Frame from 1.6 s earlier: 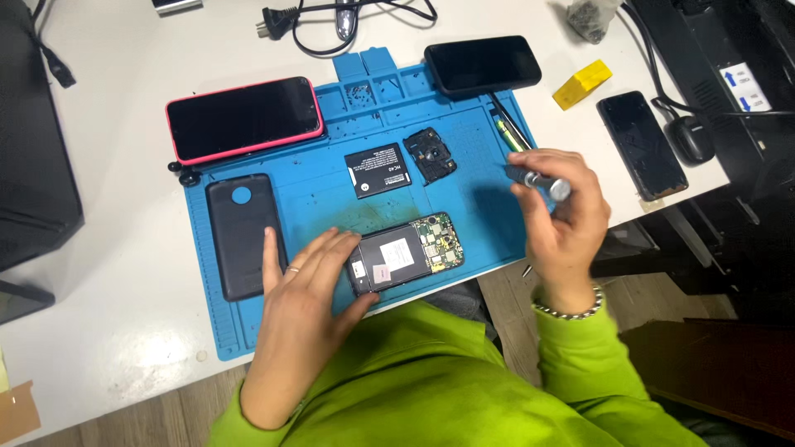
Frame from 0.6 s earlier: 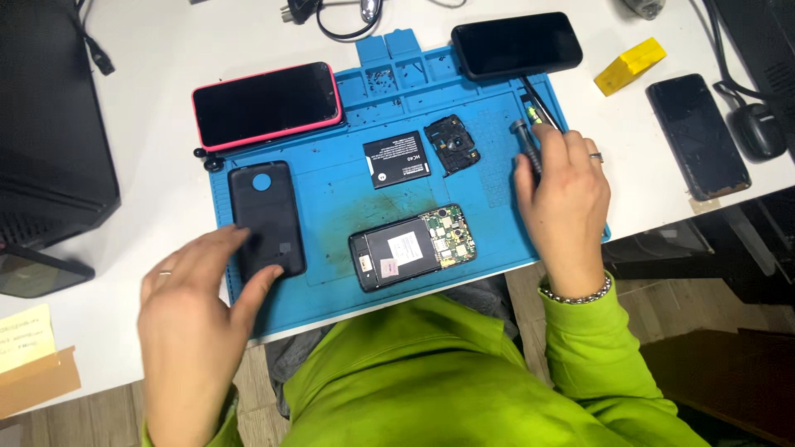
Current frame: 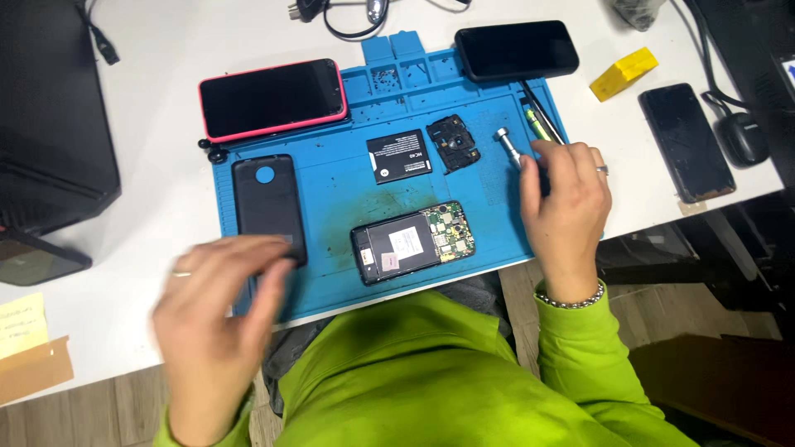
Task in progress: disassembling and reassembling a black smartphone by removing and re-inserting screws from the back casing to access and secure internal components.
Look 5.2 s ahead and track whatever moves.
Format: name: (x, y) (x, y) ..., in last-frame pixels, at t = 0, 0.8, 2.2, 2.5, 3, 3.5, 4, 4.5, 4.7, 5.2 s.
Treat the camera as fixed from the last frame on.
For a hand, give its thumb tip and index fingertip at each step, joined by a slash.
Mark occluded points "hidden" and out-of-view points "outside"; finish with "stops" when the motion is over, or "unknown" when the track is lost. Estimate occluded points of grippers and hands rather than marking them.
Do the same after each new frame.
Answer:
black phone battery: (399, 156) (399, 150) (400, 150) (412, 152) (384, 191) (400, 245) stops
left hand: (279, 255)/(281, 247) (373, 174)/(386, 126) (383, 150)/(378, 119) (398, 154)/(402, 141) (369, 194)/(374, 183) (378, 244)/(381, 228) (358, 279)/(359, 217) (390, 292)/(372, 265) (393, 294)/(378, 266) (378, 288)/(377, 249)
right hand: (526, 157)/(534, 147) (517, 161)/(522, 152) (525, 160)/(526, 155) (525, 164)/(526, 156) (508, 184)/(513, 167) (503, 182)/(500, 170) (503, 185)/(499, 182) (468, 245)/(473, 234) (460, 257)/(465, 240) (516, 186)/(530, 164)

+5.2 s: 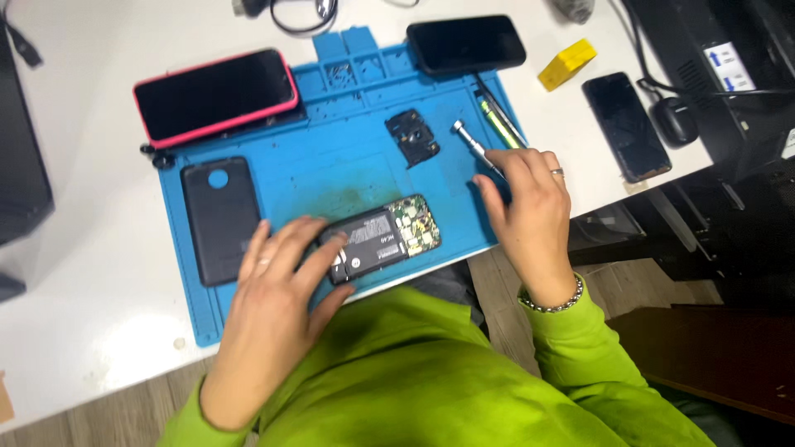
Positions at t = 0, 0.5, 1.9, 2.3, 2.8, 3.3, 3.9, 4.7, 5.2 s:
silver precision screwdriver: (478, 149) (501, 121) (389, 111) (391, 105) (377, 122) (379, 124) (389, 132) (396, 126) (400, 123)
left hand: (350, 288)/(345, 248) (349, 280)/(332, 218) (354, 315)/(346, 306) (355, 315)/(347, 307) (353, 318)/(345, 309) (352, 316)/(343, 305) (349, 318)/(342, 306) (345, 200)/(370, 171) (354, 196)/(359, 180)
right hand: (478, 175)/(489, 154) (492, 142)/(511, 80) (375, 129)/(394, 56) (382, 122)/(402, 49) (370, 142)/(375, 67) (365, 149)/(380, 66) (375, 148)/(394, 82) (386, 144)/(405, 83) (387, 135)/(416, 76)

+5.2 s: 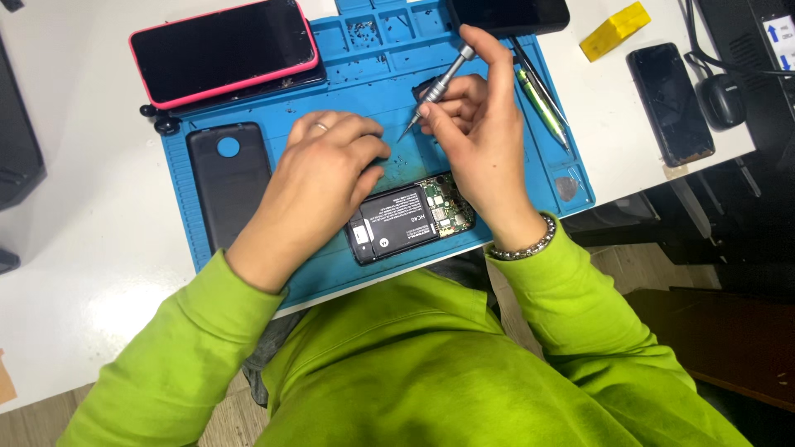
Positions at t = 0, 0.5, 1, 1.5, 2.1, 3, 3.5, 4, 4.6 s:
silver precision screwdriver: (436, 92) (450, 90) (473, 95) (475, 98) (475, 102) (475, 102) (475, 102) (361, 154) (356, 164)
left hand: (381, 172)/(386, 155) (381, 154)/(380, 157) (371, 159)/(373, 155) (336, 161)/(342, 133) (341, 199)/(352, 185) (344, 203)/(347, 194) (343, 203)/(346, 193) (366, 273)/(358, 242) (362, 269)/(357, 239)
right hand: (423, 105)/(463, 37) (434, 107)/(483, 37) (459, 111)/(513, 45) (463, 113)/(519, 47) (463, 115)/(519, 49) (464, 116)/(519, 51) (463, 115)/(520, 51) (354, 180)/(377, 100) (349, 187)/(363, 116)

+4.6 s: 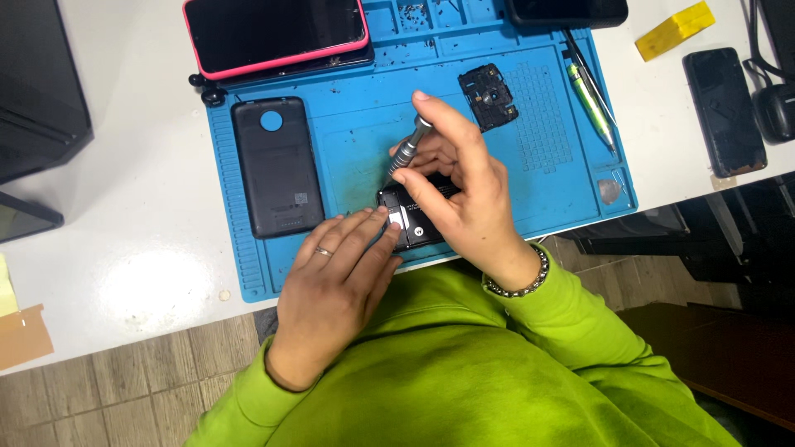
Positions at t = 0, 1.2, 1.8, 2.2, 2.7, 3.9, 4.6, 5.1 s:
silver precision screwdriver: (406, 149) (386, 165) (387, 169) (400, 152) (391, 167) (378, 175) (390, 160) (491, 136)
right hand: (395, 173)/(420, 100) (372, 182)/(377, 124) (386, 183)/(372, 131) (393, 171)/(402, 102) (392, 181)/(378, 129) (361, 189)/(355, 137) (383, 180)/(383, 120) (353, 193)/(344, 141)

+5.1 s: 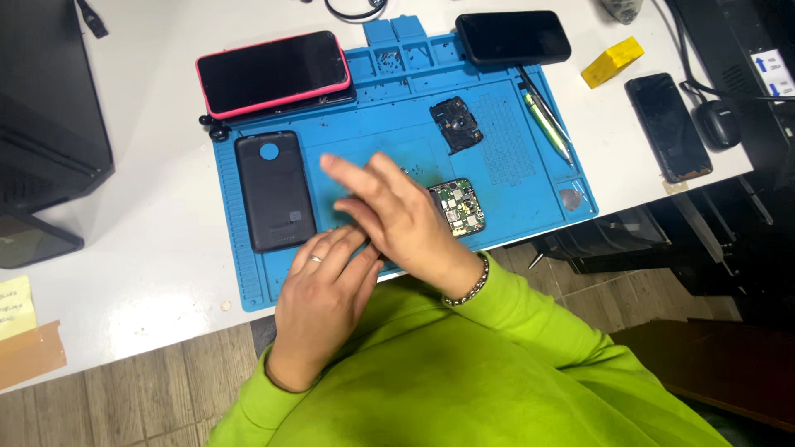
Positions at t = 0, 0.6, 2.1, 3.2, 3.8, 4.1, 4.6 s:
silver precision screwdriver: (451, 151) (543, 126) (541, 133) stops
left hand: (380, 260)/(382, 241) (381, 256)/(382, 235) (424, 168)/(416, 176) (383, 161)/(382, 163) (419, 161)/(414, 160) (419, 170)/(407, 176) (413, 173)/(412, 175)
right hand: (339, 205)/(328, 160) (522, 132)/(585, 83) (521, 142)/(576, 94) stops

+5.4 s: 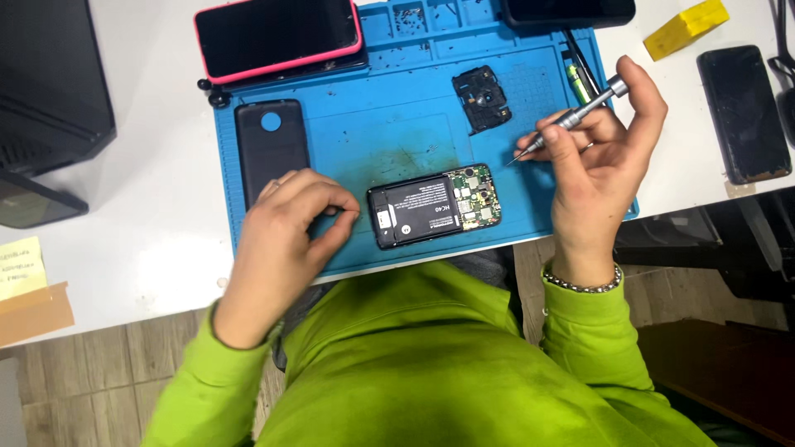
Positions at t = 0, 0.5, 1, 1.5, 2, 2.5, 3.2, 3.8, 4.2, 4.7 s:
silver precision screwdriver: (568, 120) (565, 118) (563, 118) (564, 119) (564, 119) (564, 119) (565, 120) (384, 207) (383, 212) (373, 239)
left hand: (356, 214)/(355, 213) (372, 232)/(371, 235) (379, 226)/(374, 230) (373, 243)/(373, 247) (378, 247)/(375, 239) (373, 254)/(374, 250) (388, 251)/(375, 181) (375, 251)/(377, 200) (375, 251)/(378, 203) (374, 252)/(376, 195)
right hand: (548, 121)/(625, 66) (545, 117)/(621, 63) (542, 116)/(620, 64) (544, 116)/(623, 65) (544, 118)/(622, 64) (546, 117)/(624, 62) (544, 124)/(624, 64) (374, 226)/(388, 158) (375, 230)/(387, 165) (381, 247)/(365, 215)

